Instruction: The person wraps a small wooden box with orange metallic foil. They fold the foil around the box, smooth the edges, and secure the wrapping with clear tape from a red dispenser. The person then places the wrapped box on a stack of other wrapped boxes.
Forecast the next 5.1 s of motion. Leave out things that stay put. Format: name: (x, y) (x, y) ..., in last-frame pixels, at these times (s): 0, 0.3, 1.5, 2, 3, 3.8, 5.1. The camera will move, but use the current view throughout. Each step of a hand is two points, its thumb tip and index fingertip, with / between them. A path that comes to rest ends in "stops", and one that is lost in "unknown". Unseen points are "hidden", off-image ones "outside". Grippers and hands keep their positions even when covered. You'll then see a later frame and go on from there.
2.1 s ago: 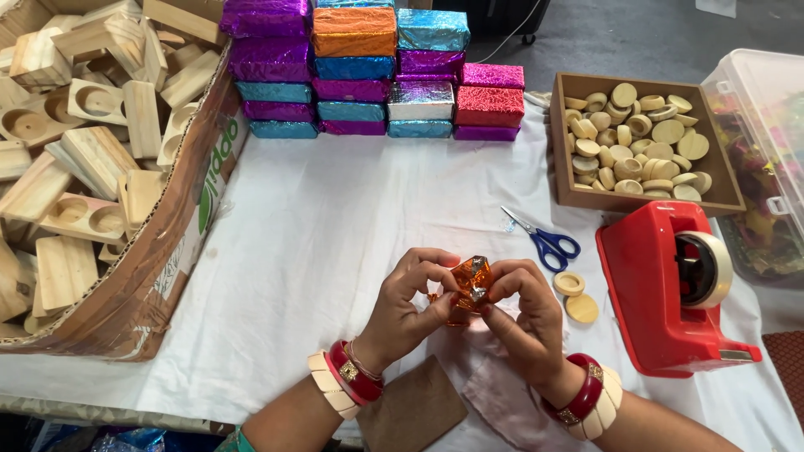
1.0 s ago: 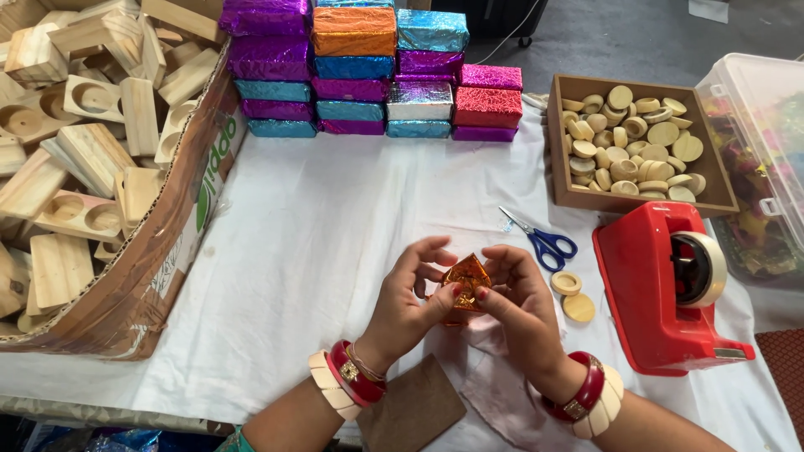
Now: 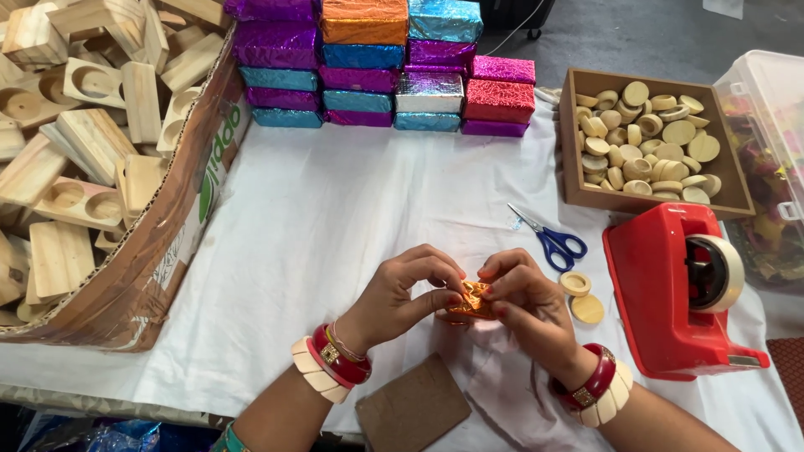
orange foil-wrapped box: (469, 301) (473, 307) (470, 298) (471, 295) (449, 269) (423, 243) (418, 243)
left hand: (458, 299)/(458, 290) (459, 311)/(458, 295) (448, 290)/(454, 275) (452, 304)/(462, 288) (446, 278)/(441, 259) (396, 221)/(393, 204) (406, 240)/(396, 227)
right hand: (497, 307)/(495, 303) (493, 341)/(489, 309) (485, 314)/(488, 294) (487, 310)/(488, 292) (712, 344)/outside (755, 329)/(731, 320) (769, 376)/(759, 385)

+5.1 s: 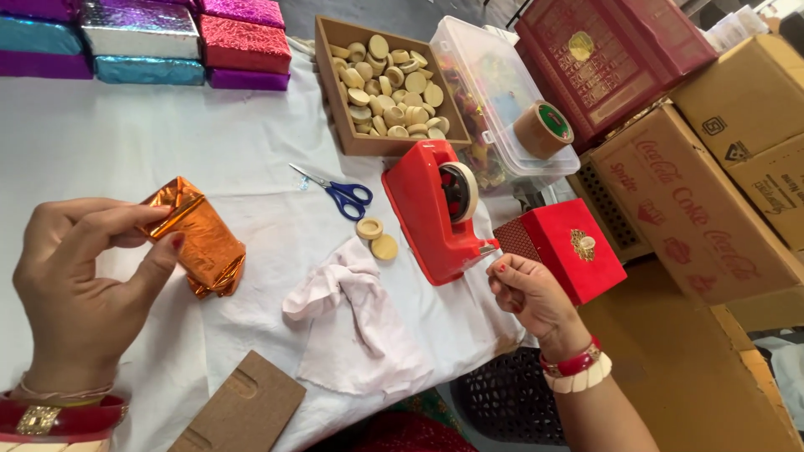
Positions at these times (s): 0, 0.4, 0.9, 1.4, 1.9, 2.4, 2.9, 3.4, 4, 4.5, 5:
orange foil-wrapped box: (196, 235) (202, 237) (224, 245) (233, 244) (233, 240) (232, 244) (246, 248) (250, 248) (231, 248) (202, 221) (214, 227)
left hand: (178, 235)/(157, 221) (178, 235)/(157, 220) (214, 256)/(207, 231) (248, 268)/(237, 248) (242, 274)/(237, 254) (246, 272)/(243, 252) (258, 272)/(257, 257) (259, 280)/(256, 262) (228, 269)/(199, 222) (162, 249)/(106, 179) (206, 274)/(140, 185)
right hand: (501, 264)/(497, 272) (489, 266)/(488, 274) (460, 314)/(458, 323) (272, 246)/(281, 243) (266, 239)/(272, 235) (263, 248)/(275, 239) (269, 254)/(282, 241) (275, 259)/(307, 237) (260, 259)/(236, 255) (238, 249)/(212, 202) (238, 247)/(219, 161)

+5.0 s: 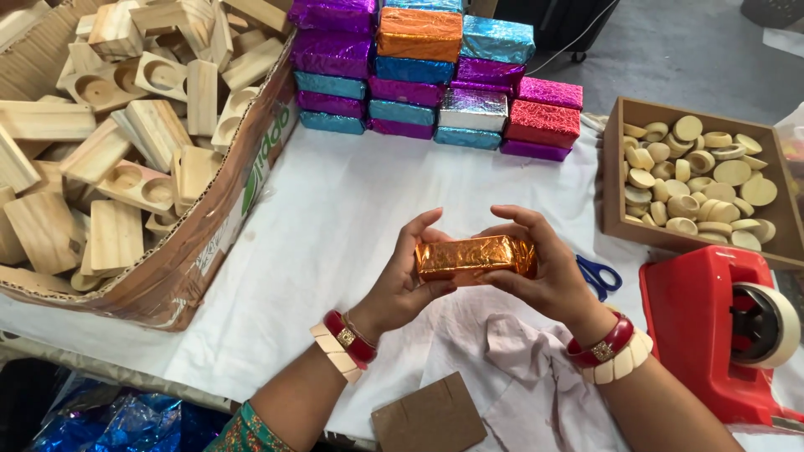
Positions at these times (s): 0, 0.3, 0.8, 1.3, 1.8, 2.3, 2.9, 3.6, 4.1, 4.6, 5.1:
orange foil-wrapped box: (475, 257) (483, 249) (484, 255) (474, 288) (474, 275) (476, 272) (471, 292) (476, 294) (475, 283) (483, 282) (485, 289)
left hand: (457, 291)/(440, 211) (445, 287)/(420, 200) (469, 306)/(471, 257) (488, 318)/(462, 260) (493, 304)/(463, 257) (481, 293)/(473, 258) (481, 298)/(465, 259) (477, 293)/(478, 260) (477, 291)/(476, 258) (470, 263)/(468, 230) (485, 291)/(483, 254)
right hand: (487, 280)/(497, 208) (495, 276)/(499, 214) (520, 225)/(497, 225) (494, 245)/(484, 251) (490, 297)/(484, 269) (502, 294)/(493, 252) (498, 310)/(489, 270) (568, 291)/(578, 242) outside outside outside

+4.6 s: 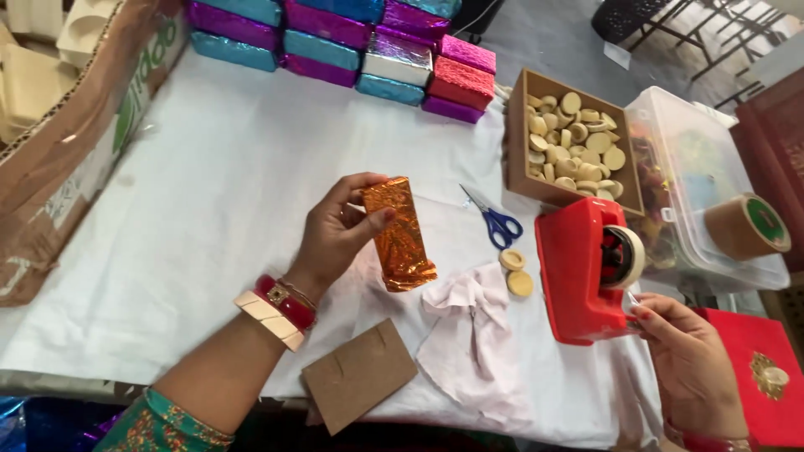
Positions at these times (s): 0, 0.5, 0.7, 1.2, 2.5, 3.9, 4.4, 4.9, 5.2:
orange foil-wrapped box: (400, 234) (404, 238) (412, 248) (407, 249) (448, 256) (443, 284) (412, 242) (418, 223) (440, 249)
piece of clear tape: (632, 299) (638, 306) (644, 330) (650, 347) (630, 369) hidden hidden hidden hidden
left hand: (388, 214)/(384, 182) (403, 241)/(402, 203) (411, 251)/(409, 215) (408, 254)/(406, 215) (438, 281)/(432, 260) (422, 289)/(429, 291) (403, 252)/(381, 184) (392, 241)/(379, 201) (418, 278)/(410, 210)
right hand: (654, 310)/(645, 305) (662, 328)/(656, 322) (660, 340)/(668, 323) (642, 349)/(651, 336) (612, 361)/(628, 357) (458, 281)/(442, 272) (451, 264)/(440, 218) (455, 238)/(457, 184) (459, 252)/(468, 186)

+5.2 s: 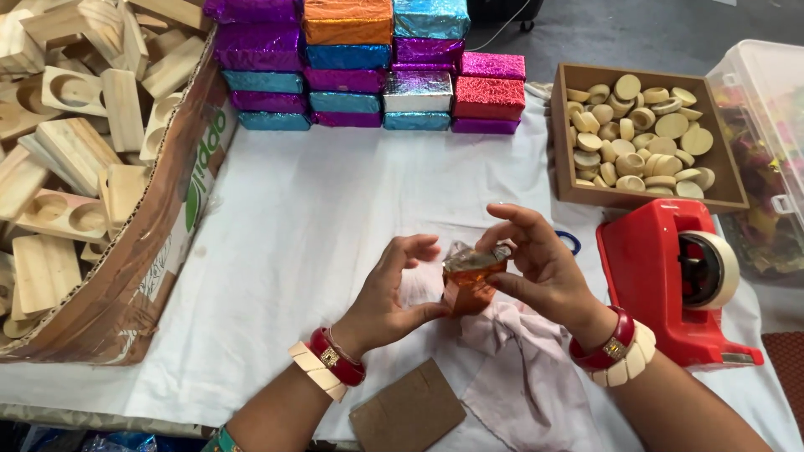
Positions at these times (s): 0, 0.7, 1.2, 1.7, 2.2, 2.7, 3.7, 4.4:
orange foil-wrapped box: (471, 280) (458, 284) (462, 276) (450, 298) (447, 296) (457, 309) (450, 301) (442, 276)
left hand: (451, 312)/(436, 242) (433, 289)/(431, 279) (432, 279)/(440, 264) (433, 298)/(436, 274) (440, 322)/(449, 255) (449, 331)/(461, 273) (425, 319)/(452, 265) (445, 321)/(437, 245)
right hand: (492, 282)/(494, 209) (465, 306)/(464, 242) (483, 286)/(477, 235) (486, 297)/(472, 251) (477, 323)/(477, 309) (463, 300)/(455, 290) (496, 303)/(494, 300) (493, 268)/(500, 250)

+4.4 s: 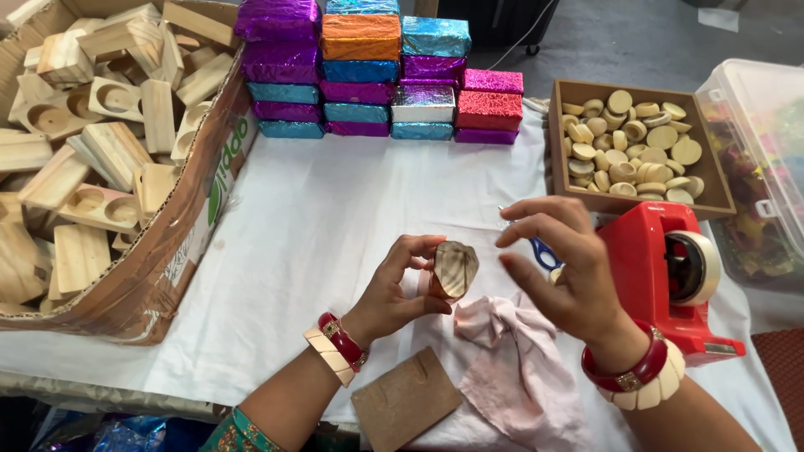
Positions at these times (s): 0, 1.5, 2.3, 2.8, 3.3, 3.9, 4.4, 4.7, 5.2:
orange foil-wrapped box: (450, 272) (434, 256) (432, 256) (428, 260) (430, 272) (429, 273) (428, 274) (432, 276) (434, 279)
left hand: (452, 315)/(445, 243) (440, 291)/(416, 257) (438, 286)/(419, 251) (435, 290)/(418, 258) (419, 286)/(417, 264) (418, 285)/(413, 275) (410, 287)/(410, 246) (418, 289)/(410, 273) (422, 298)/(420, 278)
right hand: (496, 258)/(503, 243) (456, 266)/(456, 255) (449, 281)/(445, 252) (439, 291)/(440, 259) (449, 274)/(431, 238) (441, 273)/(425, 251) (442, 274)/(437, 244) (442, 272)/(443, 245) (459, 292)/(431, 264)

